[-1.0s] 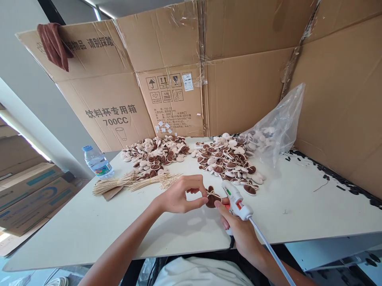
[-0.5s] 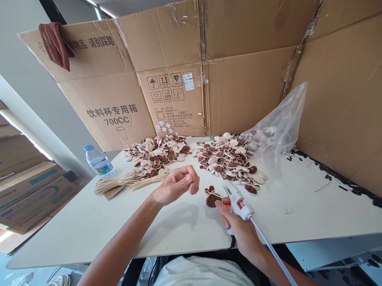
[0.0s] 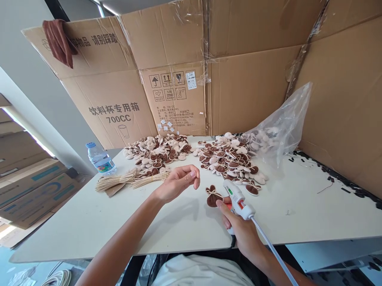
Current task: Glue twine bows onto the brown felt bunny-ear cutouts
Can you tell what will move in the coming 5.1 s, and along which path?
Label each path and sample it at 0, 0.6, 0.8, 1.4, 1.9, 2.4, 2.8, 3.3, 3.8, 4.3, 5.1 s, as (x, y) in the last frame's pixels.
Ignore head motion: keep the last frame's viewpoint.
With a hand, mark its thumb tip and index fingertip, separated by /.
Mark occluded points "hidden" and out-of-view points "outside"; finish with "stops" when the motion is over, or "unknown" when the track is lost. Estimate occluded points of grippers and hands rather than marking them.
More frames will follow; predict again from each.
left hand: (196, 172)/(197, 180) (210, 187)/(210, 188) (213, 191)/(210, 198) (212, 194)/(209, 197) (210, 194)/(211, 197) (211, 193)/(210, 197) (213, 196)/(210, 197) (214, 194)/(211, 198) (213, 194)/(210, 197) (214, 196)/(211, 198) (216, 198)/(212, 198)

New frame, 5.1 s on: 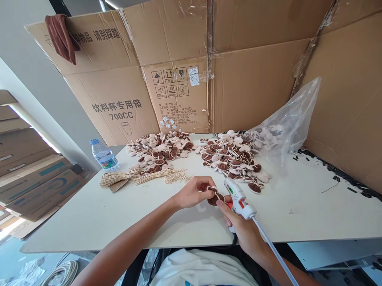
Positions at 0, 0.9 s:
left hand: (219, 195)/(214, 195) (200, 169)/(201, 177)

